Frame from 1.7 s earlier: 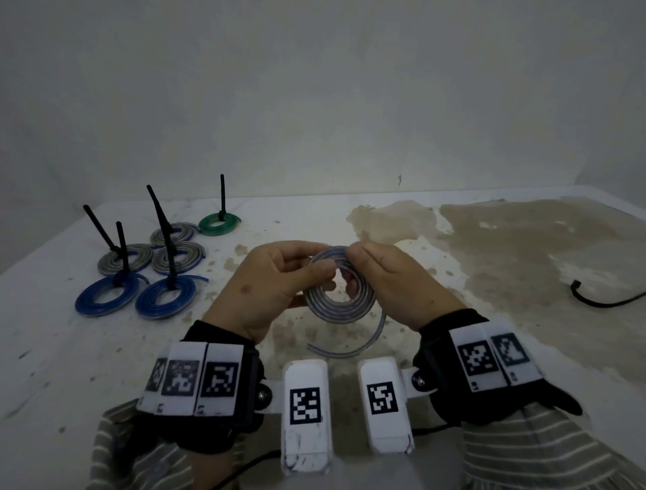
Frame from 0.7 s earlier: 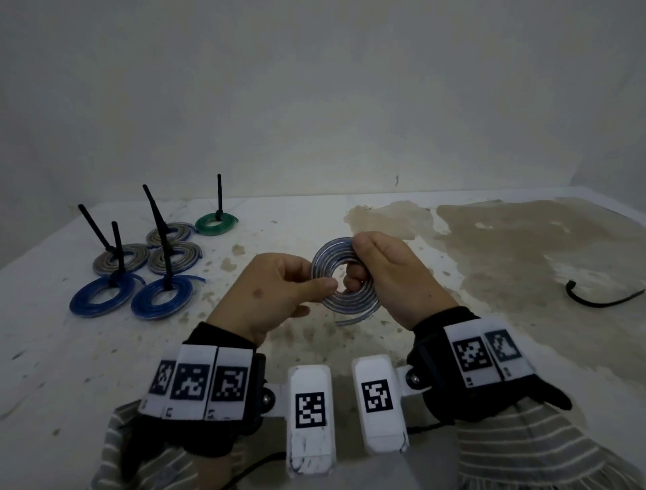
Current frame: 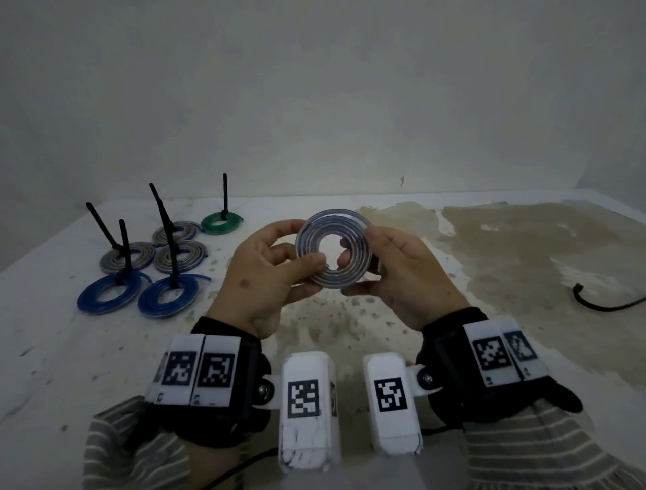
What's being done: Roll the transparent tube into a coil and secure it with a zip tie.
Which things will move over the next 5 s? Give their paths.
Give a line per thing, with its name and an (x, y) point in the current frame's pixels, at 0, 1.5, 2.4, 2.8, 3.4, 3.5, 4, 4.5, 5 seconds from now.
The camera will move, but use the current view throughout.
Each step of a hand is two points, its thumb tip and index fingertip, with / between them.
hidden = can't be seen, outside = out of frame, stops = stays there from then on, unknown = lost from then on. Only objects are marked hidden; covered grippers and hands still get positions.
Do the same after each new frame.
coiled transparent tube: (335, 250) (332, 260) (342, 283) (351, 287) (344, 286) (333, 280) (331, 272) (326, 281) (336, 290)
black zip tie: (607, 308) (607, 308) (604, 306) (603, 305) (469, 222) (432, 198) (330, 235) (329, 254) (335, 242)
left hand: (328, 258)/(316, 226) (306, 228)/(323, 212) (319, 245)/(345, 243) (330, 247)/(356, 246) (321, 249)/(348, 248) (310, 245)/(336, 242) (304, 240)/(328, 236) (305, 244)/(308, 221) (320, 253)/(343, 229)
right hand: (361, 228)/(340, 241) (350, 241)/(335, 266) (461, 253)/(466, 283) (603, 299)/(614, 297) (441, 219)/(454, 215) (400, 212)/(417, 200) (327, 264)/(342, 255) (327, 276)/(343, 266) (344, 250)/(344, 248)

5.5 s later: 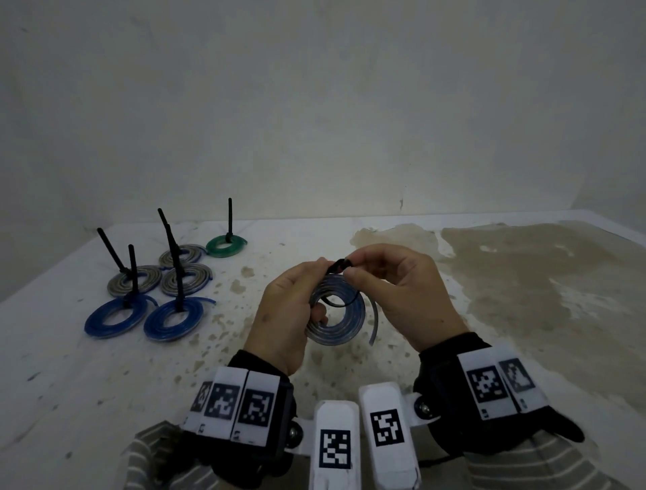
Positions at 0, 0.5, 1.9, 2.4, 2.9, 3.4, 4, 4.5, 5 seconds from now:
coiled transparent tube: (335, 309) (331, 311) (335, 322) (337, 318) (341, 320) (344, 328) (349, 332) (333, 312) (339, 319)
black zip tie: (338, 285) (334, 291) (350, 303) (348, 301) (341, 301) (346, 308) (351, 305) (324, 274) (328, 284)
left hand: (323, 263)/(341, 270) (323, 269)/(333, 275) (324, 278)/(344, 280) (345, 282)/(340, 282) (342, 276)/(339, 281) (348, 287)/(344, 287) (349, 290)/(354, 291) (319, 274)/(323, 272) (323, 280)/(326, 279)
right hand: (343, 272)/(346, 263) (341, 275)/(346, 267) (342, 291)/(347, 282) (344, 286)/(340, 273) (346, 267)/(342, 263) (349, 277)/(348, 279) (365, 259)/(367, 264) (352, 272)/(338, 273) (339, 293)/(332, 295)

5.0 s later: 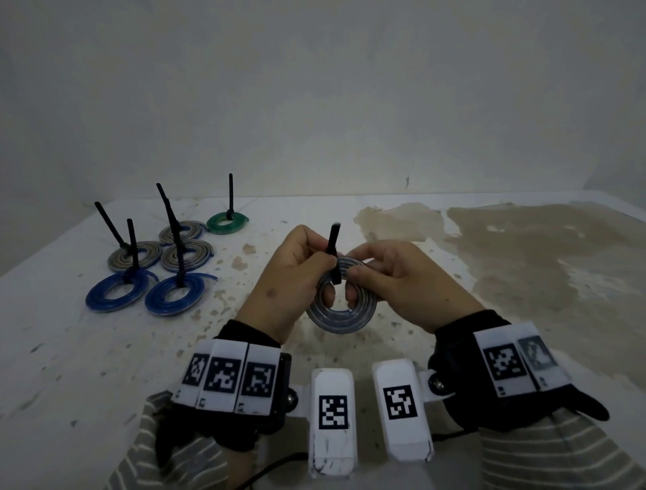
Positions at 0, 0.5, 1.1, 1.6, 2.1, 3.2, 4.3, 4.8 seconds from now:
coiled transparent tube: (342, 295) (333, 303) (348, 300) (345, 290) (338, 250) (326, 257) (306, 225) (240, 241)
black zip tie: (334, 253) (326, 247) (346, 236) (352, 225) (337, 203) (329, 177) (304, 165) (238, 204)
left hand: (327, 256)/(329, 254) (331, 251)/(325, 262) (348, 254)/(339, 264) (352, 243)/(345, 249) (333, 225)/(338, 218) (330, 198)/(337, 204) (289, 220)/(295, 224) (231, 238)/(225, 234)
right hand: (343, 269)/(335, 271) (333, 260)/(320, 243) (339, 198)/(332, 222) (347, 176)/(343, 195) (346, 228)/(344, 241) (319, 163)/(303, 195) (322, 218)/(319, 219) (359, 261)/(366, 263)

